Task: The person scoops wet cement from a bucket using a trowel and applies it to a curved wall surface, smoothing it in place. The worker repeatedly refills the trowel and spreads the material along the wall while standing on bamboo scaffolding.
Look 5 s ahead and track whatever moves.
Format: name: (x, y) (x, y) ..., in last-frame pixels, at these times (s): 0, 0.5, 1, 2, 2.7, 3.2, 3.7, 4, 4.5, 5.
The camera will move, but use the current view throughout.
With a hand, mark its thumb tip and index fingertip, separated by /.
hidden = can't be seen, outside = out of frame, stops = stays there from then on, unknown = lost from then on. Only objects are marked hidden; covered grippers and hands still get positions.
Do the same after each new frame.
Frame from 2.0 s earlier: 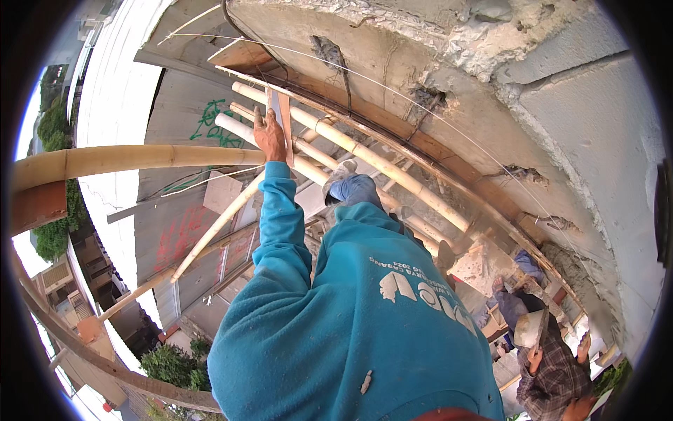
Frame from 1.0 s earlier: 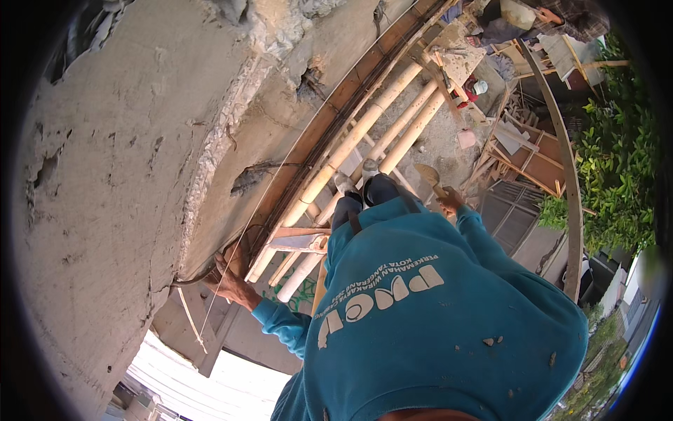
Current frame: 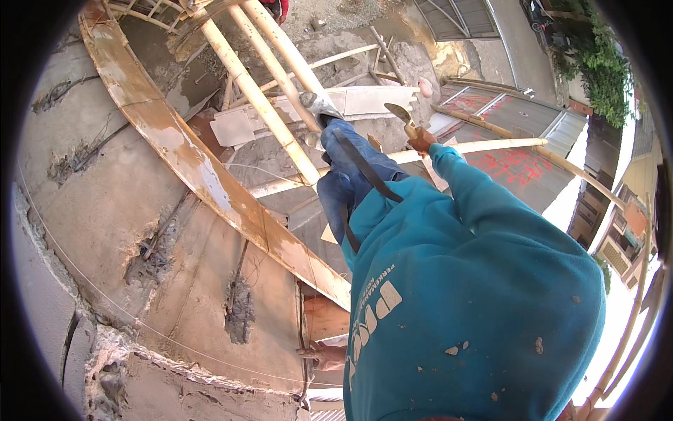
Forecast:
wooden-handled steel trowel: (403, 118) (375, 117) (316, 89) (239, 110) (219, 86) (232, 108) (246, 201) (234, 206) (234, 212) (234, 212)
left hand: (298, 331)/(297, 333) (320, 329)/(317, 327) (333, 270)/(338, 262) (258, 107)/(260, 108) (236, 85)/(237, 92) (254, 114)/(250, 121) (261, 190)/(259, 200) (248, 195)/(248, 202) (247, 201)/(250, 206) (247, 195)/(253, 203)
right hand: (409, 141)/(414, 135) (384, 137)/(390, 128) (330, 110)/(335, 100) (298, 94)/(290, 86) (303, 63)/(293, 53) (307, 61)/(299, 50) (291, 79)/(280, 75) unknown

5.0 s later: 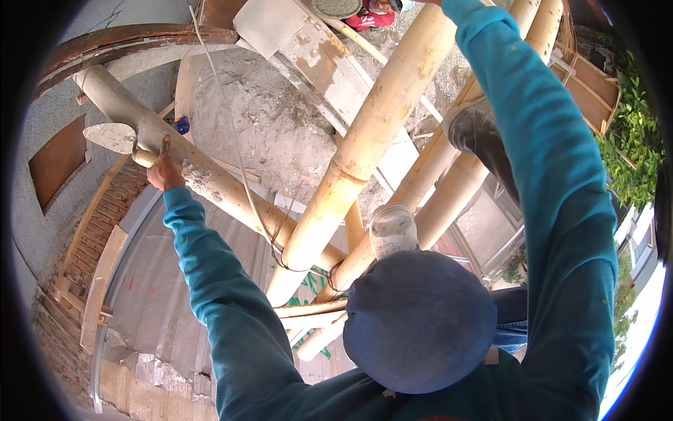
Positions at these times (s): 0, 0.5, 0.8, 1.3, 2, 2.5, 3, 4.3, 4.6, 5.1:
wooden-handled steel trowel: (122, 143) (124, 151) (119, 166) (123, 146) (124, 146) hidden hidden hidden (638, 154) (560, 199)
small cement bucket with wire handle: (336, 5) (336, 5) (321, 22) (350, 26) (300, 49) (374, 88) (500, 197) (518, 143) (518, 143) (469, 116)
left hand: (167, 137)/(165, 155) (170, 145)/(161, 159) (166, 154)/(158, 167) (168, 150)/(161, 164) (171, 140)/(166, 166) unknown
right hand: outside outside outside/(358, 3) (346, 12)/(360, 13) (295, 25)/(309, 35) (312, 271)/(319, 259) (561, 214)/(545, 203) (646, 130)/(574, 78) (605, 204)/(600, 171) (534, 257)/(550, 241)

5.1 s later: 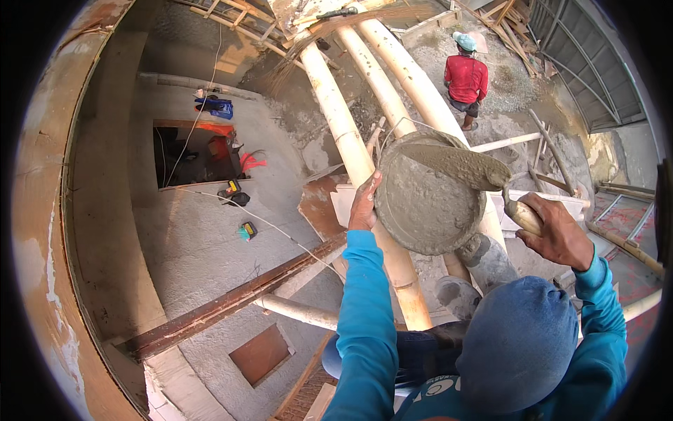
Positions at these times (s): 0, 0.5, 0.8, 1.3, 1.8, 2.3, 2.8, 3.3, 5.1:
wooden-handled steel trowel: (477, 176) (454, 134) (493, 192) (478, 234) (459, 217) (469, 202) (401, 138) hidden (441, 203)
small cement bucket with wire handle: (429, 194) (436, 193) (445, 196) (443, 202) (433, 211) (424, 216) (424, 216) (424, 216) (401, 213)
left hand: (376, 173)/(378, 170) (388, 183)/(387, 175) (403, 192)/(396, 183) (403, 207)/(398, 202) (376, 217)/(388, 205) (373, 220)/(370, 232) (363, 357)/(347, 347) outside (407, 229)/(408, 219)
right hand: (523, 234)/(520, 204) (516, 137)/(503, 127) (518, 205)/(513, 187) (506, 262)/(498, 235) (517, 255)/(495, 220) (524, 250)/(511, 223) (519, 314)/(538, 266) unknown

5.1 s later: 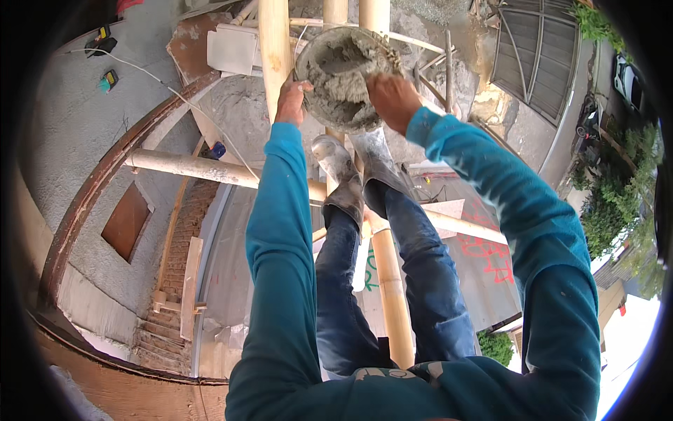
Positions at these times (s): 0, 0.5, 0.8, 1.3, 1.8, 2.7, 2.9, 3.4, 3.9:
wooden-handled steel trowel: (357, 74) (395, 111) (374, 124) (384, 110) (393, 119) hidden hidden hidden (427, 60)
small cement bucket with wire handle: (347, 80) (399, 88) (407, 90) (396, 76) (379, 62) (341, 194) (341, 194) (341, 194) (365, 67)
left hand: (308, 81)/(309, 71) (351, 97)/(346, 73) (342, 91)/(337, 69) (335, 61)/(335, 59) (310, 76)/(302, 73) (336, 278)/(336, 276) (343, 276)/(343, 273) (335, 227)/(326, 219) (330, 96)/(304, 93)
right hand: (380, 91)/(375, 78) (400, 130)/(407, 118) (371, 152)/(380, 140) (390, 138)/(393, 116) (407, 163)/(410, 150) unknown

